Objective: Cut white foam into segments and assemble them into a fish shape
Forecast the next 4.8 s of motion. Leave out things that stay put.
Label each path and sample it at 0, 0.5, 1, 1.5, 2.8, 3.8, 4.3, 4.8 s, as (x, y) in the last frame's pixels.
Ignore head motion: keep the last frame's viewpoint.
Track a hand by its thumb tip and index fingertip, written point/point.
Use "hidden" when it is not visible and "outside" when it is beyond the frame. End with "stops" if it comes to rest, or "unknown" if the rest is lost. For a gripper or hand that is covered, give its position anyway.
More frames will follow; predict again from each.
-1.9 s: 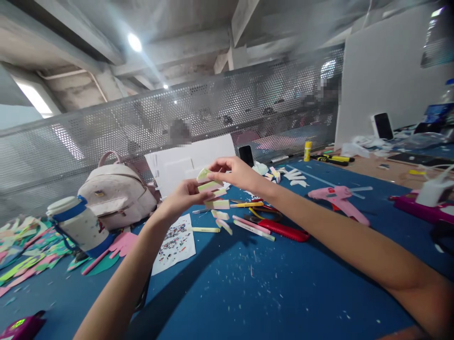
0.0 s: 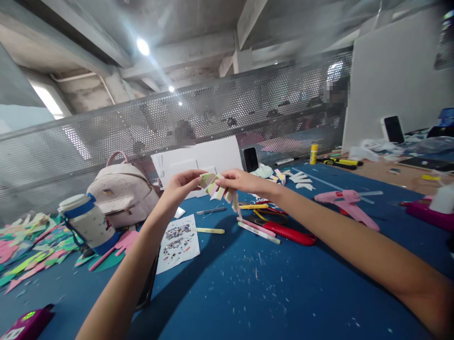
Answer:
segmented foam fish: (221, 192) (207, 206) (200, 204) (229, 239) (248, 281) stops
left hand: (205, 178)/(207, 175) (202, 179)/(202, 177) (191, 172)/(190, 169) (206, 199)/(210, 192) (204, 204)/(202, 202) (171, 209)/(168, 206) (170, 211)/(169, 208) (174, 209)/(172, 204)
right hand: (213, 183)/(215, 190) (217, 213)/(204, 211) (218, 225)/(203, 219) (267, 243)/(232, 236) (237, 194)/(236, 192) (235, 196)/(235, 194) unknown

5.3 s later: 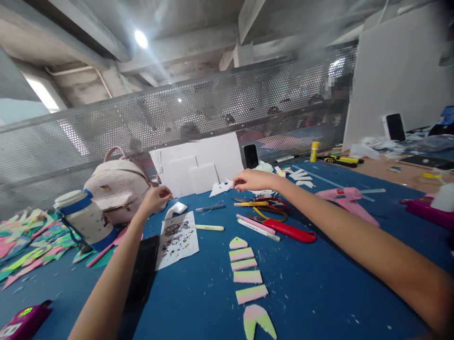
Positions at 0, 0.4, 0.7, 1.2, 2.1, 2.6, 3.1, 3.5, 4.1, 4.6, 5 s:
thin clear string: (172, 197) (201, 189) (212, 194) (214, 191) (211, 187) (214, 189) (216, 188) (218, 184) (215, 181) (219, 184) (224, 186)
left hand: (175, 195)/(173, 193) (195, 190)/(194, 190) (213, 194)/(211, 195) (205, 183)/(206, 180) (200, 180)/(200, 185) (206, 193)/(208, 191) (212, 194)/(212, 195) (206, 189)/(207, 191) (201, 185)/(203, 187) (211, 191)/(212, 190) (221, 192)/(223, 193)
right hand: (234, 191)/(234, 189) (221, 186)/(217, 178) (215, 196)/(214, 189) (215, 190)/(216, 189) unknown

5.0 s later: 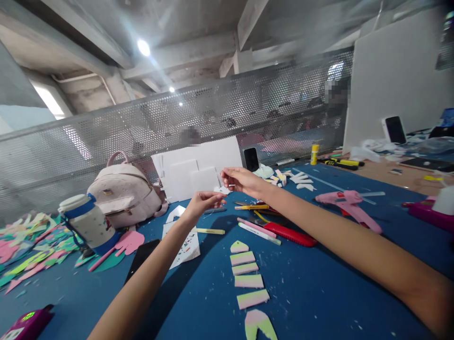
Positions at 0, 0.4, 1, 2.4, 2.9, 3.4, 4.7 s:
thin clear string: (224, 190) (211, 183) (200, 191) (204, 197) (202, 199) stops
left hand: (221, 196)/(223, 197) (190, 181)/(194, 184) (165, 169)/(168, 171) (199, 196)/(200, 198) (187, 194)/(187, 195) (187, 198)/(186, 199) (191, 196)/(192, 197)
right hand: (220, 171)/(217, 175) (223, 173)/(220, 175) (211, 194)/(210, 192) (204, 196)/(203, 194) (209, 193)/(209, 191) unknown

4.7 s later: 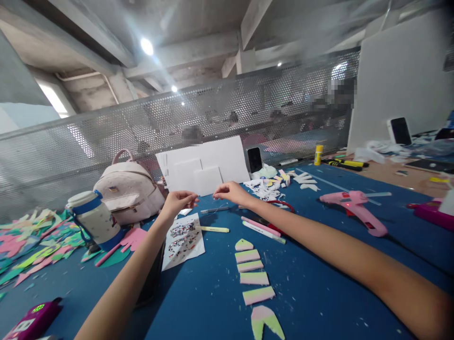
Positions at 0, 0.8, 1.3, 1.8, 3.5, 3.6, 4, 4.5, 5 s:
thin clear string: (206, 198) (205, 202) (204, 202) (203, 201) (209, 206) (210, 207) (209, 206) (214, 206) (214, 206)
red-handled scissors: hidden (277, 206) (277, 206) (277, 206) (277, 206) (277, 206) (277, 206) (272, 207) (264, 187)
yellow-handled scissors: hidden hidden hidden hidden (263, 207) (263, 207) (263, 207) (263, 207) (255, 198)
left hand: (196, 194)/(196, 196) (197, 195)/(198, 196) (197, 194)/(197, 195) (193, 192)/(194, 193) (213, 208)/(210, 208) (212, 208)/(209, 209) (210, 208)/(206, 210) (207, 208)/(204, 209) (206, 206)/(203, 207)
right hand: (212, 196)/(211, 193) (209, 203)/(207, 200) (209, 206)/(208, 203) (210, 202)/(209, 201) (208, 206)/(207, 204) (208, 206)/(207, 204) (209, 202)/(209, 198) (271, 209)/(271, 204) (274, 197)/(275, 188)

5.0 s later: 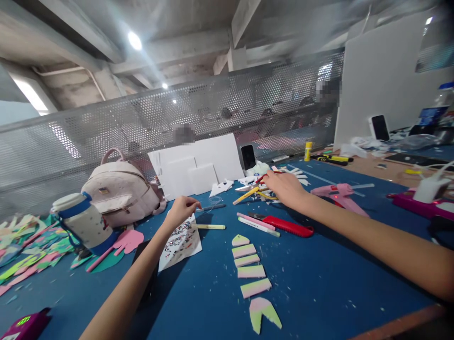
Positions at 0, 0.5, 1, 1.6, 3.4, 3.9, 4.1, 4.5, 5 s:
thin clear string: (210, 204) (210, 203) (206, 203) (202, 204) (216, 207) (226, 219) (229, 216) (232, 226) (230, 226)
red-handled scissors: (258, 183) (245, 183) (224, 202) (248, 188) (266, 200) stops
yellow-handled scissors: (250, 194) (263, 207) stops
left hand: (202, 204)/(199, 206) (202, 203)/(199, 204) (202, 203)/(199, 204) (201, 202)/(199, 203) (210, 204)/(213, 206) (230, 217)/(235, 221) (230, 221)/(228, 215) (230, 224)/(229, 226) (225, 221)/(225, 225)
right hand: (268, 192)/(268, 184) (256, 190)/(257, 181) (232, 205)/(232, 195) (254, 196)/(255, 189) (209, 213)/(207, 217) (228, 216)/(225, 217) (233, 214)/(233, 220) (230, 229)/(232, 235) (231, 217)/(234, 222)

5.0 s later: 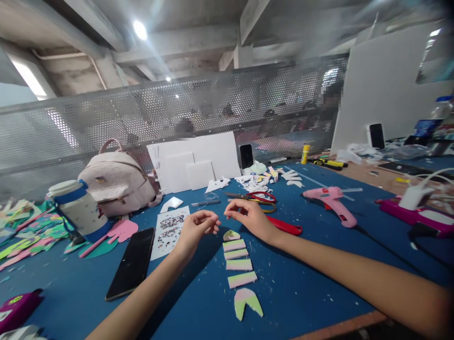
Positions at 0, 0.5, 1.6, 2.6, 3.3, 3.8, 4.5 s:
left hand: (218, 215)/(218, 219) (226, 224)/(225, 229) (215, 213)/(219, 220) (222, 220)/(222, 224) (219, 217)/(219, 221) stops
right hand: (224, 212)/(227, 217) (226, 216)/(227, 221) (227, 214)/(228, 218) (226, 215)/(225, 216) (226, 217)/(227, 221) (223, 222)/(223, 226) (225, 213)/(224, 222)

